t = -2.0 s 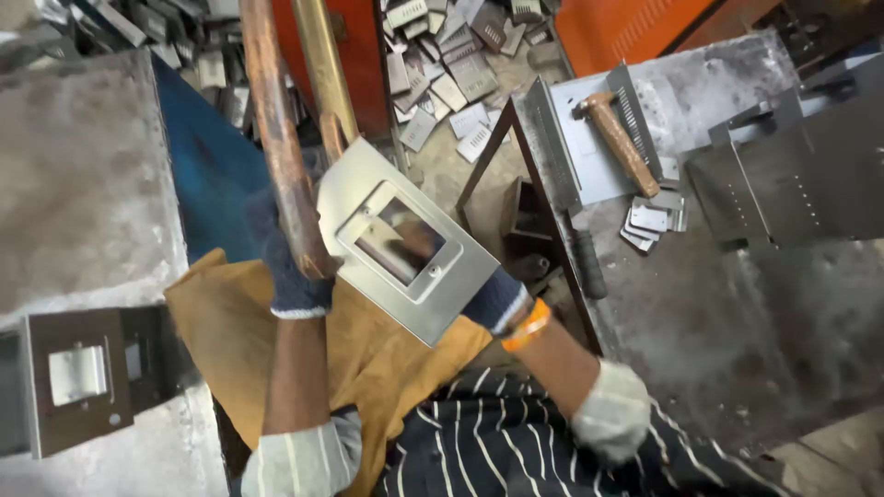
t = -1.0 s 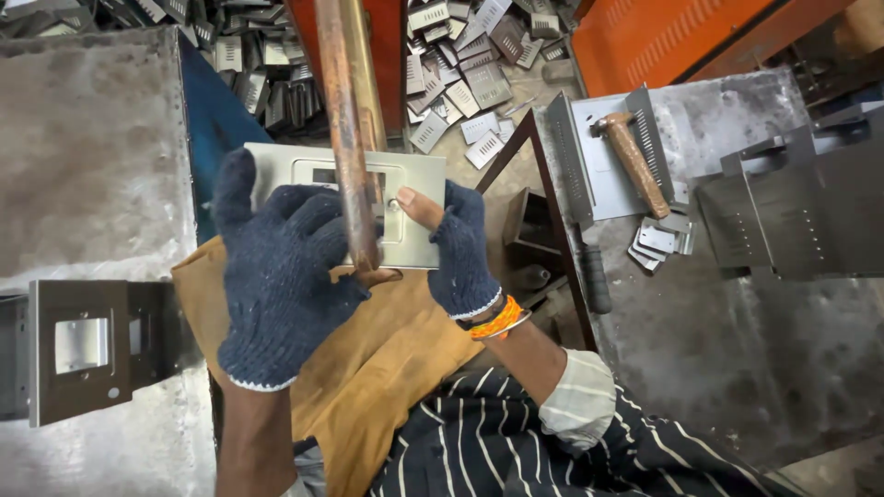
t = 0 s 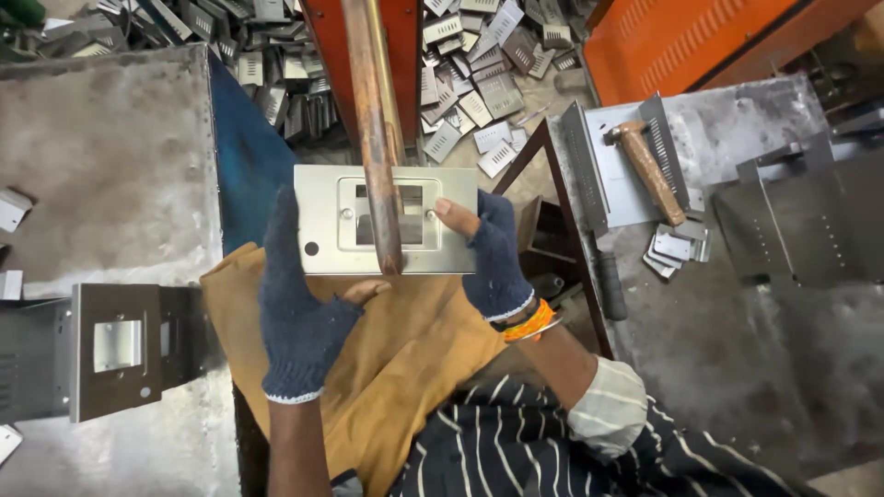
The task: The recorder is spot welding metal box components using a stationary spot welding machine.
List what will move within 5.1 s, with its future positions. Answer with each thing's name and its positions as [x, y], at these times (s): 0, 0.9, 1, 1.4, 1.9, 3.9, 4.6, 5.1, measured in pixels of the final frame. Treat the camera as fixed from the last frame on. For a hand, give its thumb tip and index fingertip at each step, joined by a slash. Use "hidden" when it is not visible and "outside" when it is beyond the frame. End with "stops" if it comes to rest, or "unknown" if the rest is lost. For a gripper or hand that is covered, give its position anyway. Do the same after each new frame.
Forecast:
folded metal box with rectangular window: [385, 220] [411, 331] [374, 343] [36, 328] [138, 330] hidden hidden hidden
folded metal box with rectangular window: hidden hidden hidden hidden outside [595, 273] [485, 186] [441, 189]
left hand: [388, 278]/[292, 199] [321, 303]/[348, 330] [272, 313]/[305, 347] outside [185, 342]/[191, 333] unknown
right hand: [446, 209]/[433, 204] [450, 315]/[456, 308] [405, 346]/[410, 334] [356, 380]/[343, 329] [443, 301]/[447, 267] [573, 218]/[560, 207] [545, 216]/[528, 194] [666, 219]/[710, 204]

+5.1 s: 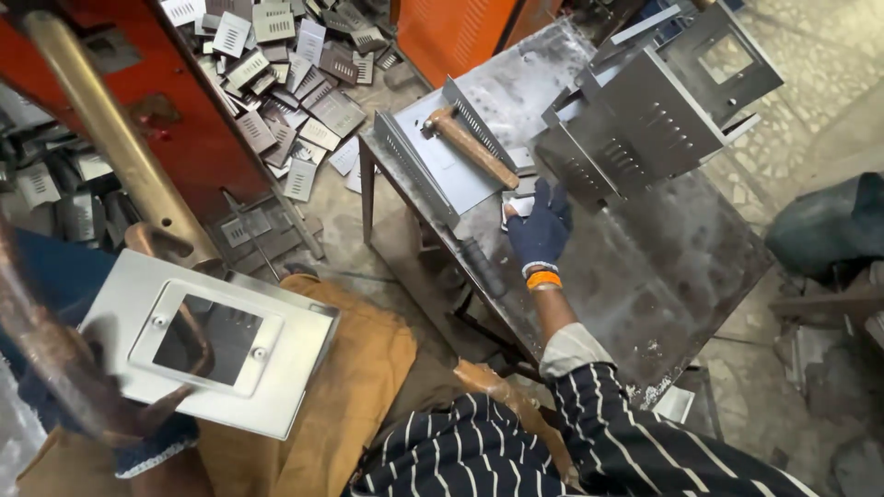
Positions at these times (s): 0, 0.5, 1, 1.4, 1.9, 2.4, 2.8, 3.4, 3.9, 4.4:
folded metal box with rectangular window: [207, 342] [211, 329] [195, 348] [170, 396] [134, 465] [170, 425] [220, 393] [239, 386] [195, 408] [195, 418]
small bent metal bracket: [519, 208] [510, 222] [495, 191] [365, 242] [204, 402] [213, 384] [250, 359] [265, 357] [222, 381] [233, 383]
left hand: [261, 237]/[269, 240] [238, 252]/[244, 255] [171, 281]/[180, 285] [76, 331]/[111, 337] [66, 350]/[110, 344] [99, 341]/[111, 343] [109, 334]/[112, 366] [114, 341]/[128, 361] [147, 350]/[129, 348] [139, 344]/[141, 339]
right hand: [507, 212]/[536, 185] [495, 237]/[513, 219] [497, 211]/[503, 207] [366, 247]/[363, 248] [214, 410]/[195, 396] [228, 401]/[213, 387] [301, 318]/[288, 314] [323, 318]/[310, 316] [231, 404]/[220, 394] [231, 411]/[221, 397]

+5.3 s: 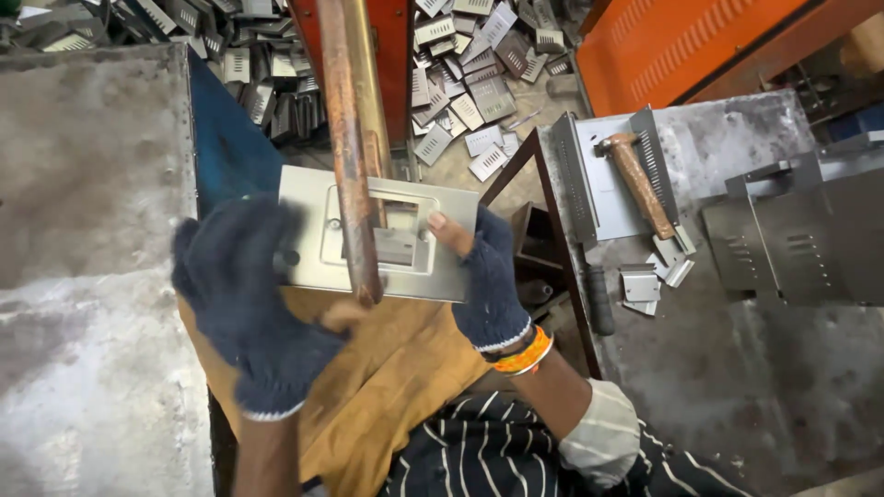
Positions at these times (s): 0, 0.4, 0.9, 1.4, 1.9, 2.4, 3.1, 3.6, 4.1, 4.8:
folded metal box with rectangular window: [378, 235] [355, 224] [352, 232] [357, 226] [372, 231] [382, 240] [452, 349] [178, 349] [34, 367] hidden
small bent metal bracket: [392, 247] hidden hidden hidden hidden [399, 247] [461, 333] [173, 384] hidden hidden
left hand: [362, 296]/[284, 208] [400, 292]/[383, 253] [392, 303]/[366, 264] [384, 301]/[375, 262] [399, 293]/[341, 226] [389, 305]/[278, 210] [313, 314]/[348, 299] [44, 396]/[71, 411] [117, 384]/[99, 387] [534, 295]/[533, 294]
right hand: [443, 223]/[431, 218] [420, 210]/[408, 203] [416, 213]/[401, 206] [420, 212]/[406, 209] [437, 211]/[424, 201] [446, 218]/[431, 211] [509, 291]/[495, 278] [309, 414]/[308, 351] [365, 361]/[365, 339] [619, 240]/[630, 227]

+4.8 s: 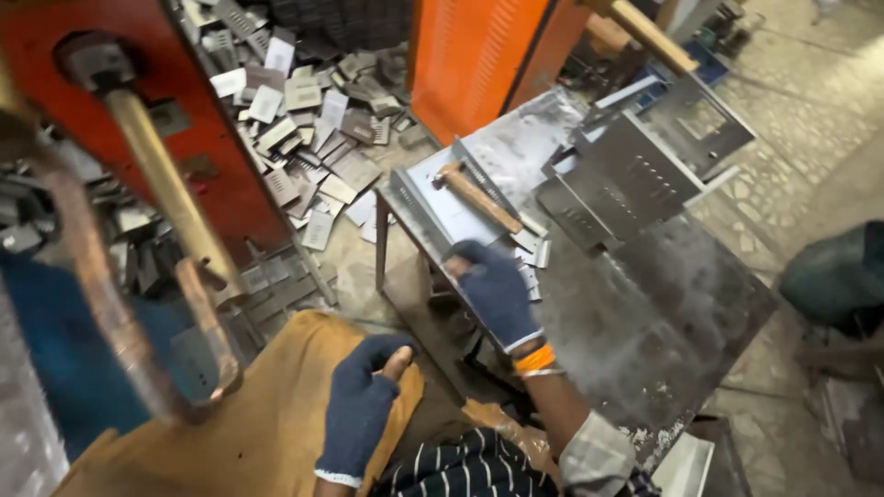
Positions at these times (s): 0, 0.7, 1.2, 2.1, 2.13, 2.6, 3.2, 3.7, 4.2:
folded metal box with rectangular window: [649, 159] [651, 130] [451, 272] [341, 375] [339, 385] [192, 365] [241, 347] [226, 341] [242, 345]
small bent metal bracket: [518, 279] [518, 279] [518, 279] [518, 279] [518, 279] [518, 279] [518, 279] [509, 263] [536, 222]
left hand: [401, 354]/[404, 351] [407, 331]/[413, 332] [346, 315]/[385, 298] [250, 428]/[290, 430] [246, 437]/[288, 437] [107, 402]/[151, 416] [112, 342]/[136, 359] [102, 343]/[124, 317] [118, 333]/[140, 353]
right hand: [455, 269]/[459, 253] [597, 183]/[604, 161] [541, 247]/[526, 233] [403, 322]/[392, 320] [399, 324]/[384, 330] [283, 306]/[270, 323] [384, 291]/[380, 293] [501, 272]/[517, 264] [545, 223]/[535, 225]

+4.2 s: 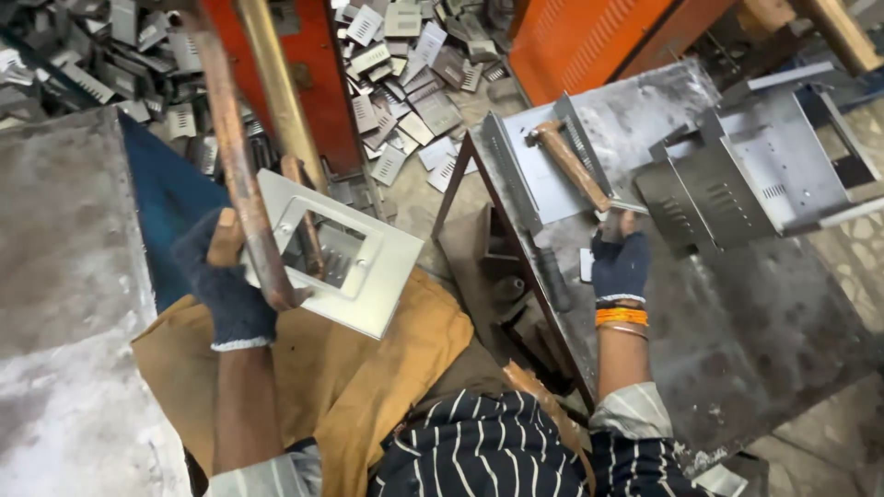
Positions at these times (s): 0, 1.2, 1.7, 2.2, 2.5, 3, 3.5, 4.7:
folded metal box with rectangular window: [329, 254] [347, 291] [348, 291] [349, 289] [349, 291] [359, 289] [357, 282] [366, 293]
small bent metal bracket: [623, 214] [323, 287] [322, 286] [322, 286] [323, 286] [334, 286] [329, 281] [340, 292]
left hand: [230, 212]/[241, 236] [271, 234]/[266, 225] [273, 236]/[275, 224] [277, 238]/[256, 232] [262, 238]/[257, 230] [281, 242]/[266, 232] [280, 237]/[261, 229] [285, 245]/[294, 227]
right hand: [635, 217]/[623, 216] [324, 312]/[318, 250] [317, 307]/[315, 248] [323, 314]/[314, 266] [321, 311]/[304, 293] [328, 312]/[326, 309] [330, 305]/[317, 294] [339, 316]/[322, 294]

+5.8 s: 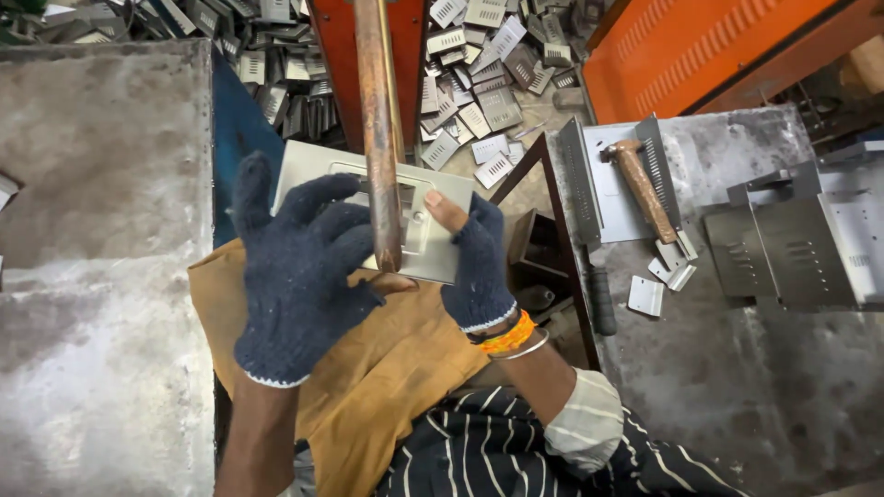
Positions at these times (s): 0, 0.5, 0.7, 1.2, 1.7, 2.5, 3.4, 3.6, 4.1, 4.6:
folded metal box with rectangular window: [373, 213] [371, 206] [372, 201] [378, 206] [387, 210] [460, 289] [53, 327] [39, 342] [145, 325] hidden
small bent metal bracket: hidden hidden hidden hidden [405, 226] [465, 276] hidden hidden hidden hidden
left hand: [396, 281]/[388, 239] [404, 279]/[383, 242] [402, 276]/[385, 239] [419, 273]/[394, 242] [383, 276]/[290, 183] [317, 275]/[350, 246] [113, 347]/[94, 356] [131, 365]/[107, 370] [404, 272]/[407, 271] [614, 255]/[615, 257]
right hand: [439, 203]/[419, 198] [434, 200]/[414, 197] [434, 193]/[417, 190] [439, 193]/[421, 187] [448, 199]/[432, 192] [526, 241]/[508, 235] [354, 371]/[351, 329] [381, 346]/[382, 320] [465, 264]/[469, 256] [743, 196]/[763, 189]

